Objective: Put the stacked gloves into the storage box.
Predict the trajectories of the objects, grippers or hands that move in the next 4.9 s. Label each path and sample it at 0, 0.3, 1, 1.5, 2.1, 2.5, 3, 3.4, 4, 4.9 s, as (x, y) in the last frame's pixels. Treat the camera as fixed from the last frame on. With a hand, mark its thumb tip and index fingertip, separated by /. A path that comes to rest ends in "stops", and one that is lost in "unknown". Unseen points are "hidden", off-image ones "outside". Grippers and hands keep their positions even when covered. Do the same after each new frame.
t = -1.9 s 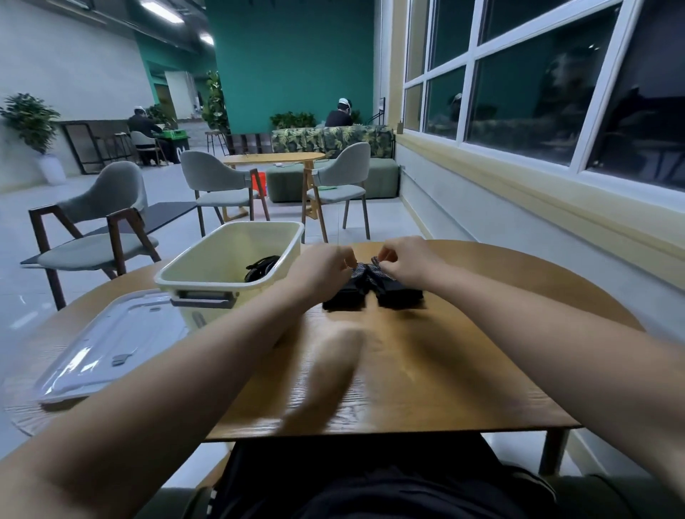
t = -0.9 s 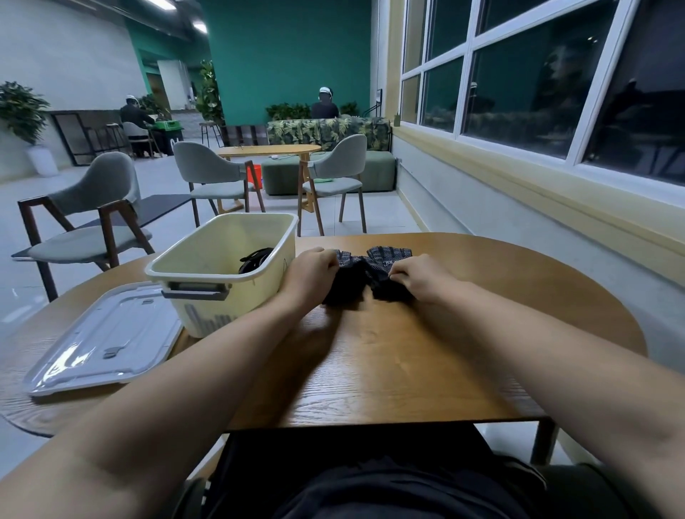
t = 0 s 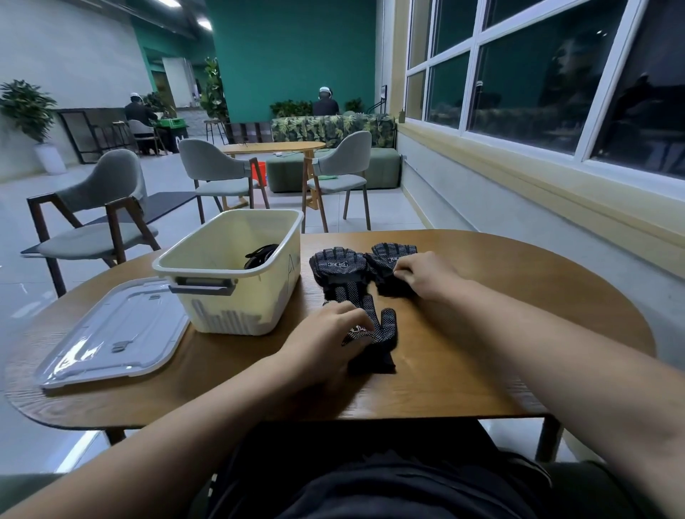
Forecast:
black dotted work glove: (371, 335) (372, 344) (376, 356) (376, 356) (376, 356) (376, 356) (376, 356) (376, 356) hidden hidden
black dotted work glove: (390, 268) (391, 268) (396, 250) (365, 267) (358, 256) (381, 259) (375, 304) (370, 304) (374, 342) (378, 346)
left hand: (371, 339)/(370, 328) (375, 347)/(377, 331) (361, 293)/(361, 282) (386, 251)/(367, 236) (355, 236)/(362, 225) (377, 262)/(374, 253) (371, 353)/(371, 321) (356, 336)/(360, 331) (377, 387)/(379, 382) (370, 376)/(380, 346)
right hand: (398, 270)/(398, 275) (398, 270)/(397, 276) (406, 216)/(406, 229) (366, 231)/(363, 240) (379, 222)/(338, 290) (394, 227)/(336, 265) (389, 246)/(337, 287) (383, 245)/(336, 279) (392, 260)/(343, 297) (402, 245)/(375, 267)

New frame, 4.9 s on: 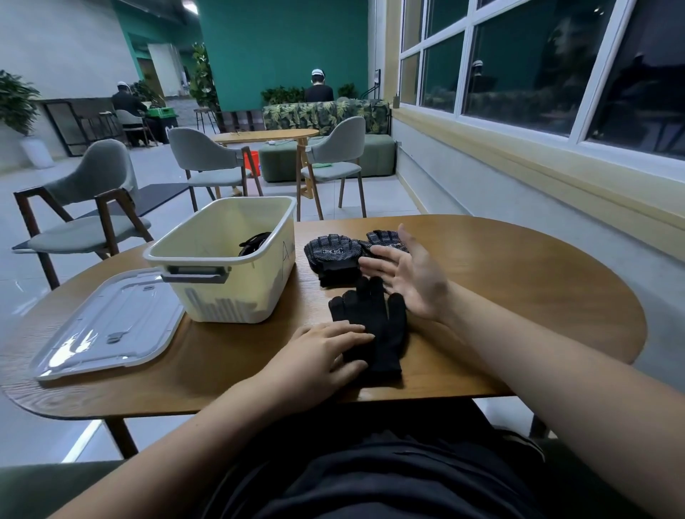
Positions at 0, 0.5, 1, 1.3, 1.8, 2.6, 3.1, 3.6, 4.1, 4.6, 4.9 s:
black dotted work glove: (371, 326) (364, 329) (368, 326) (372, 326) (370, 331) (368, 331) (359, 329) stops
left hand: (366, 360)/(375, 330) (364, 361)/(354, 308) (370, 337)/(364, 303) (376, 332)/(388, 306) (365, 316)/(361, 289) (366, 349)/(365, 326) (358, 376)/(363, 364) (352, 348)/(352, 347) (357, 361)/(361, 352) (353, 352)/(353, 342) (352, 348)/(349, 344)
right hand: (396, 229)/(369, 253) (367, 335)/(369, 282) (370, 333)/(381, 278) (375, 332)/(381, 279) (368, 333)/(380, 284) (391, 313)/(383, 299) (368, 377)/(369, 360) (375, 344)/(378, 346) (383, 354)/(375, 351) (374, 351)/(370, 347) (374, 338)/(374, 342)

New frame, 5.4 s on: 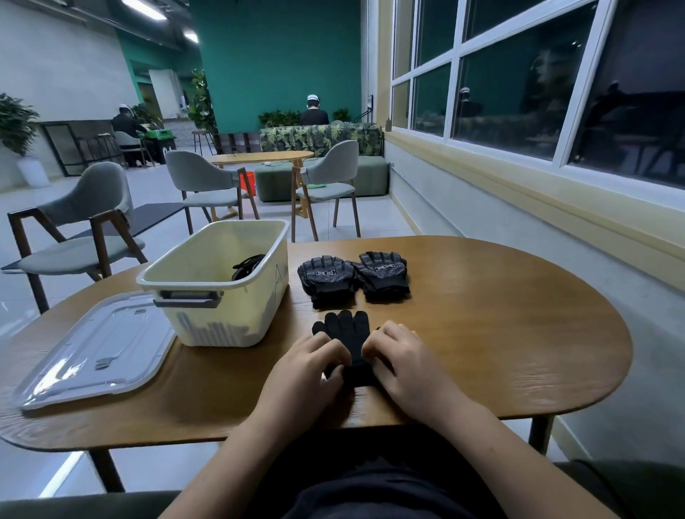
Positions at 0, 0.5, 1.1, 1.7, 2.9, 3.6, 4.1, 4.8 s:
black dotted work glove: (350, 345) (350, 344) (354, 350) (354, 346) (352, 354) (354, 360) (353, 359) (353, 365)
right hand: (373, 361)/(367, 359) (363, 374)/(366, 366) (367, 356)/(373, 362) (364, 377)/(363, 367) (369, 376)/(361, 363) (370, 357)/(370, 357) (367, 374)/(362, 358) (368, 355)/(366, 355)

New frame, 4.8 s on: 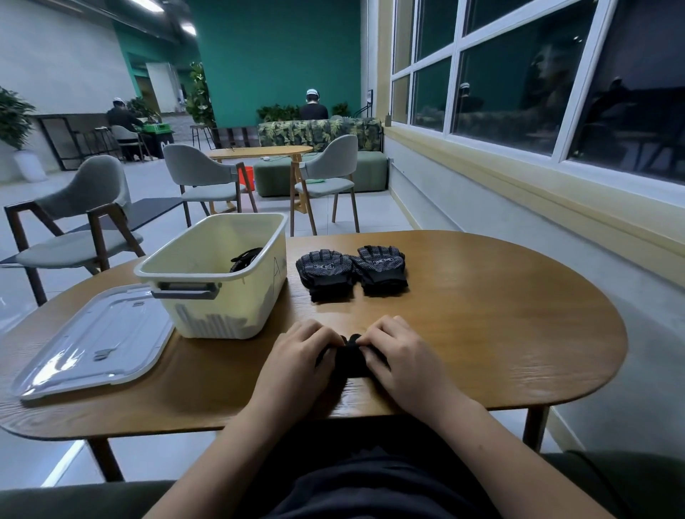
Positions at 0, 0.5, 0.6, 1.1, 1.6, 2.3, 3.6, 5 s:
black dotted work glove: (351, 358) (351, 358) (351, 358) (351, 347) (348, 305) (223, 234) hidden hidden
black dotted work glove: (351, 356) (351, 357) (351, 357) (351, 346) (348, 305) (223, 234) hidden hidden
black dotted work glove: (325, 273) (325, 273) (325, 273) (325, 273) (325, 273) (325, 273) (335, 275) (344, 326)
left hand: (332, 351)/(337, 347) (342, 368)/(338, 348) (341, 364)/(335, 347) (339, 355)/(338, 330) (339, 311)/(335, 293) (217, 243)/(223, 227) (334, 273)/(334, 267) (353, 342)/(345, 342)
right hand: (365, 346)/(363, 346) (361, 363)/(361, 349) (360, 359)/(363, 349) (366, 351)/(359, 331) (357, 311)/(354, 292) (233, 237)/(238, 225) (372, 270)/(374, 264) (382, 270)/(383, 276)

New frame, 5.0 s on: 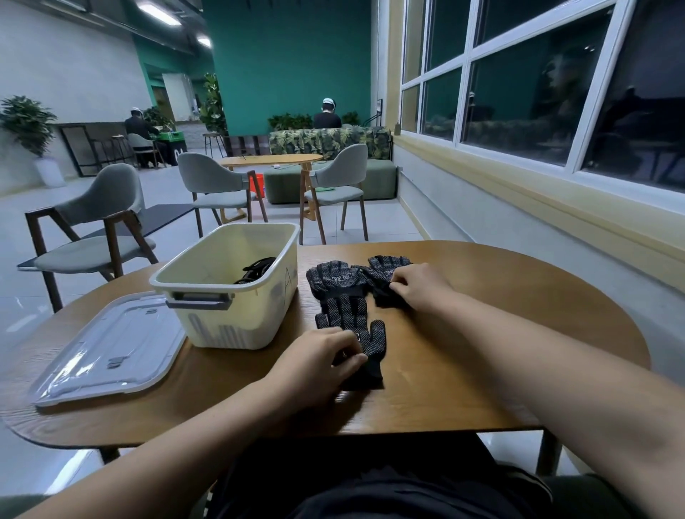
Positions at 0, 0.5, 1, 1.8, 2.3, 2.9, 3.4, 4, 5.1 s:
black dotted work glove: (356, 340) (364, 356) (365, 362) (365, 362) (365, 362) (365, 362) hidden hidden hidden
black dotted work glove: (387, 279) (390, 271) (378, 253) (339, 260) (372, 280) (364, 329) (365, 347) (370, 353) (362, 356)
left hand: (365, 356)/(356, 355) (364, 362)/(363, 347) (357, 301)/(353, 288) (336, 228)/(343, 223) (365, 300)/(366, 289) (374, 374)/(382, 366) (373, 393)/(381, 385) (363, 387)/(370, 373) (358, 404)/(357, 392)
right hand: (394, 282)/(394, 287) (402, 248)/(401, 254) (386, 215)/(385, 224) (357, 231)/(322, 287) (390, 237)/(338, 275) (387, 269)/(343, 299) (381, 271)/(349, 300) (376, 273)/(366, 285) (364, 405)/(361, 385)

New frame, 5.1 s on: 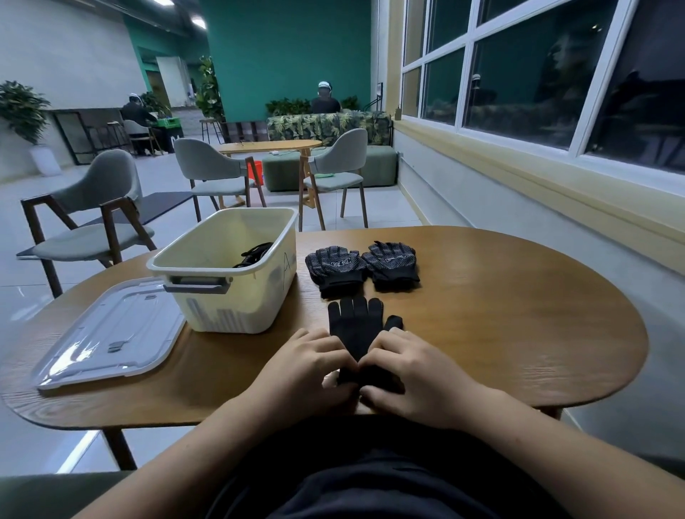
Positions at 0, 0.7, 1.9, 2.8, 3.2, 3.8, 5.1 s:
right hand: (363, 386)/(360, 367) (384, 295)/(384, 295) (371, 297)/(373, 294) (364, 300)/(365, 298) (353, 299)/(354, 298) (371, 284)/(366, 286) (378, 377)/(374, 366)

